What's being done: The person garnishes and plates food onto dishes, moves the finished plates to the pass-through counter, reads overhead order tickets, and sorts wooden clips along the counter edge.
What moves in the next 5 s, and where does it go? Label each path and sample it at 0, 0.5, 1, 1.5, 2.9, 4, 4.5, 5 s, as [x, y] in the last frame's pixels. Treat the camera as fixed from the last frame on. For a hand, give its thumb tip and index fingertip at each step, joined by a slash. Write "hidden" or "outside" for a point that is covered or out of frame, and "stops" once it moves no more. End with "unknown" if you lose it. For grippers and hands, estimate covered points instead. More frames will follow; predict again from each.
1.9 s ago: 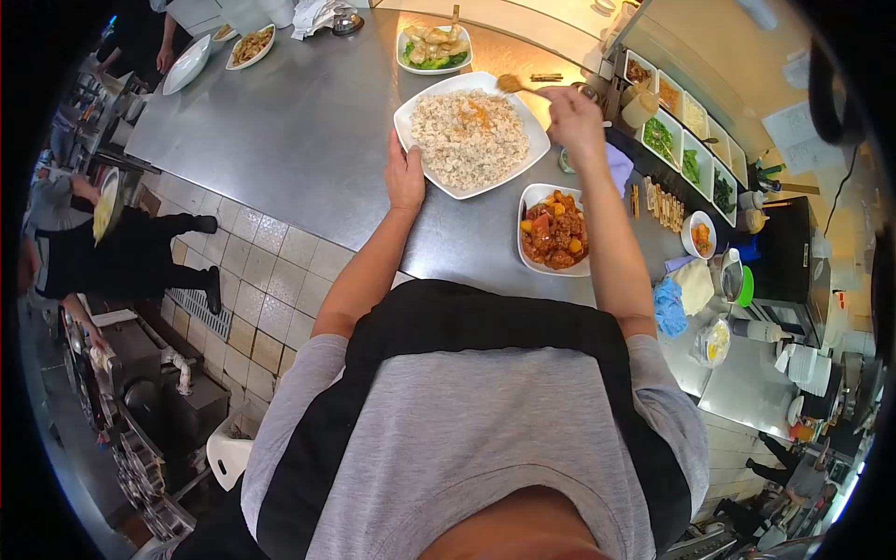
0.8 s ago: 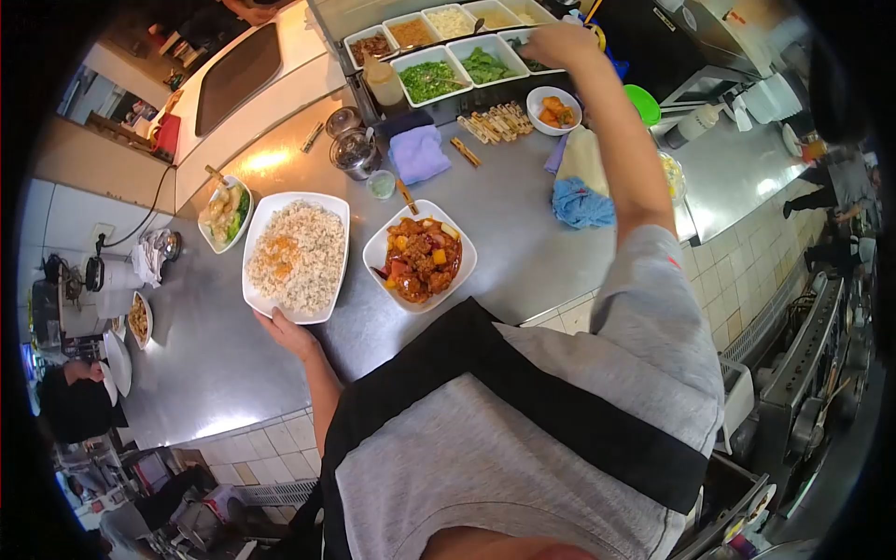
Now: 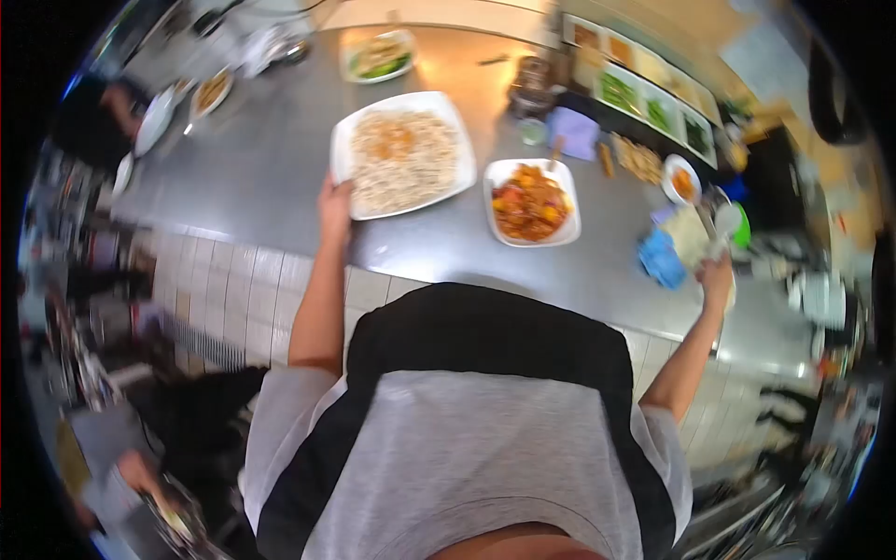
large white plate of fried rice: [402, 154] [386, 185] [386, 185] [388, 185] [383, 184] [291, 125] [298, 59] [365, 17]
white bowl of stir-fry with green vegetables: [379, 57] [379, 57] [379, 57] [379, 57] [379, 57] [379, 57] [393, 39] [445, 12]
white plastic rice paddle: [724, 231] [482, 152] [412, 156] [358, 161] [408, 172] [437, 21] [446, 28] outside
left hand: [351, 183]/[343, 166] [336, 197]/[331, 181] [335, 196]/[331, 180] [331, 195]/[331, 181] [330, 214]/[330, 198] [256, 164]/[257, 160] [290, 97]/[286, 94] [352, 41]/[351, 46]
right hand: [705, 260]/[719, 250] [550, 198]/[526, 170] [488, 161]/[462, 151] [425, 135]/[401, 138] [487, 185]/[464, 173] [429, 62]/[432, 48] [421, 48]/[437, 41] outside

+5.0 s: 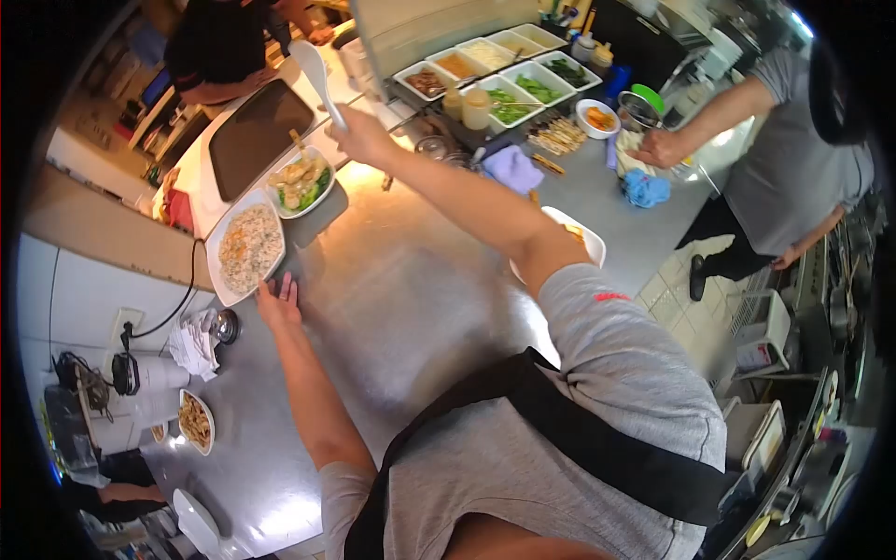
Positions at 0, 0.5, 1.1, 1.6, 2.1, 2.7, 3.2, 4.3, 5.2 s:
large white plate of fried rice: [246, 248] [222, 148] stops
white plastic rice paddle: [318, 80] [656, 98] [677, 131] [677, 131] [677, 131] [677, 131] [677, 131] hidden hidden
left hand: [263, 279]/[261, 280] [346, 385]/[340, 376] [805, 467]/[811, 487] [799, 468]/[813, 476] unknown
right hand: [326, 132]/[327, 114] [666, 109]/[668, 111] [619, 109]/[615, 101] [580, 196]/[586, 195] [579, 197]/[586, 198] [578, 195]/[586, 196] [576, 195]/[582, 195] outside outside

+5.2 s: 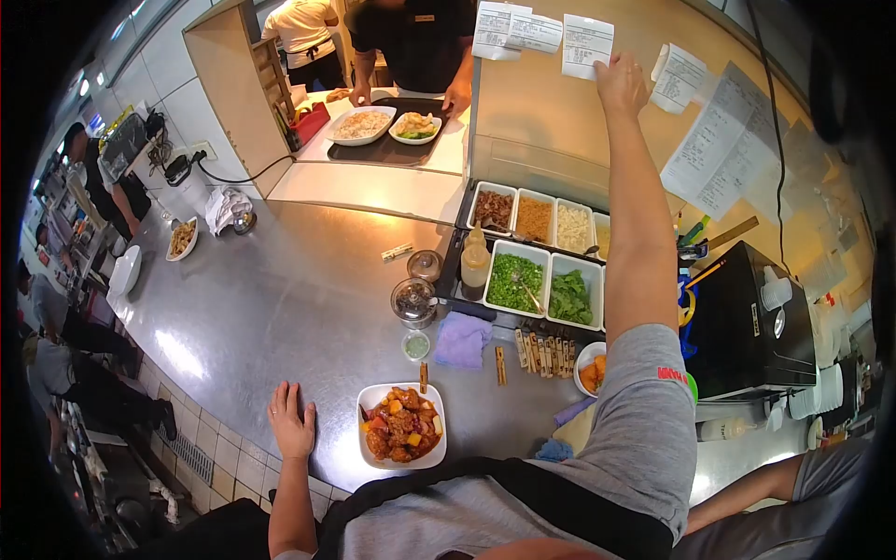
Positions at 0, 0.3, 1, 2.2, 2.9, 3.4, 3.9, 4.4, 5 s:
white bowl of sweet and sour pork: [402, 426] [402, 426] [402, 426] [339, 430] [246, 361] [240, 362] stops
left hand: [309, 406]/[294, 386] [310, 407]/[294, 387] [308, 408]/[293, 387] [318, 445]/[318, 407] [233, 373]/[236, 359] stops
right hand: [599, 65]/[616, 63] [598, 60]/[591, 29] [587, 50]/[608, 32] [384, 440]/[393, 419] [519, 426]/[529, 412] [524, 417]/[535, 402] [523, 421]/[533, 409] stops

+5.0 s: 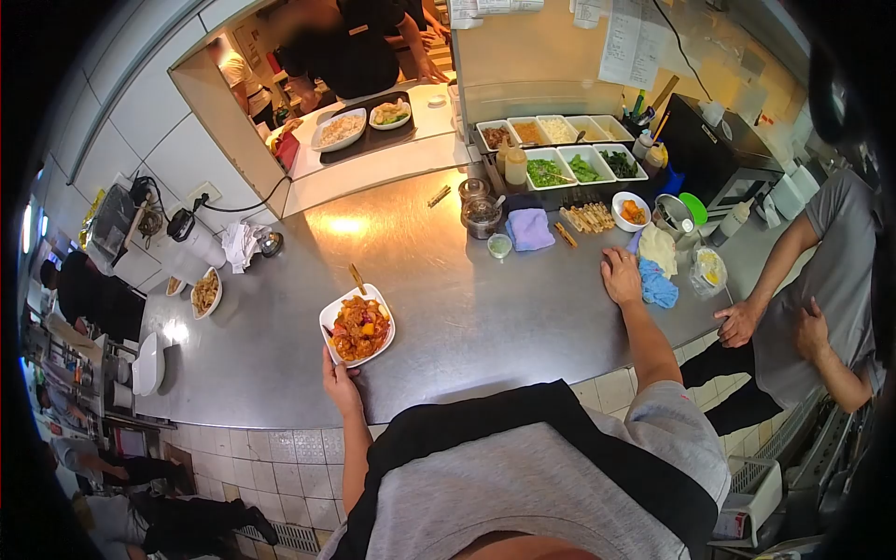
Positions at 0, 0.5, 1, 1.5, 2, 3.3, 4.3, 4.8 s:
white bowl of sweet and sour pork: [357, 326] [357, 325] [358, 325] [371, 286] [382, 215] [380, 100] stops
wooden clothespin clip: [438, 196] [438, 196] [438, 196] [438, 196] [438, 196] [438, 196] [443, 204] [490, 345]
left hand: [340, 364]/[328, 345] [340, 363]/[327, 345] [340, 362]/[326, 344] [354, 319]/[345, 304] [364, 243]/[355, 241] [301, 372]/[285, 367] [449, 222]/[442, 208] [479, 357]/[482, 349]
right hand: [605, 264]/[608, 251] [605, 265]/[607, 251] [605, 264]/[607, 251] [605, 264]/[607, 251] [604, 263]/[606, 249] [602, 262]/[605, 249] [604, 261]/[607, 247] [582, 253]/[582, 241]

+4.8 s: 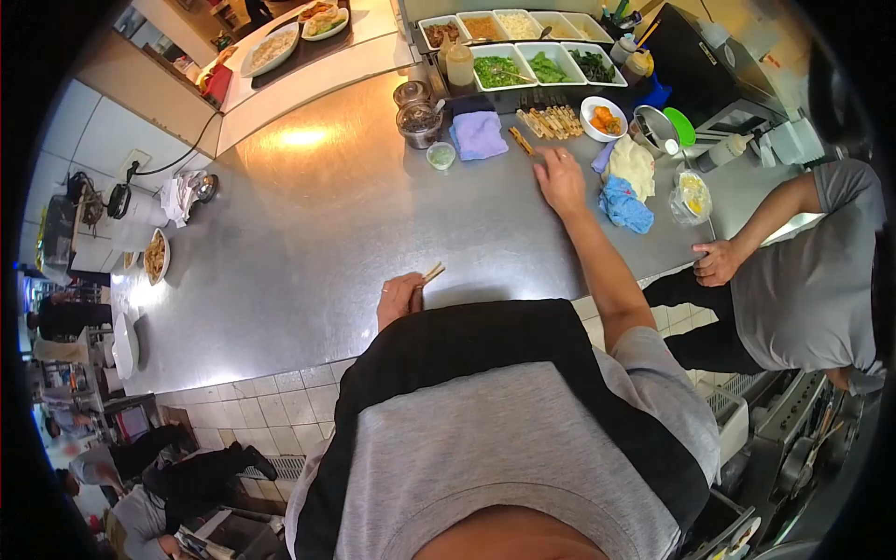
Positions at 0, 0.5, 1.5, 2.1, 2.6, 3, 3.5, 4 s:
wooden clothespin clip: [431, 273] [466, 255] [498, 225] [521, 148] [524, 140] [526, 134] [528, 126] [528, 126]
wooden clothespin clip: [521, 140] [526, 126] [538, 125] stops
left hand: [419, 288]/[420, 280] [452, 269]/[459, 259] [422, 243]/[418, 222] [432, 285]/[419, 259] [406, 277]/[382, 252] [302, 391]/[282, 409] [248, 319]/[214, 334] [267, 306]/[247, 313]
right hand: [541, 165]/[541, 151] [536, 131]/[534, 127] [523, 183]/[523, 174] [529, 159]/[526, 150] [523, 126]/[523, 125] [526, 123]/[525, 117] [496, 191]/[488, 180] [482, 213]/[473, 202]

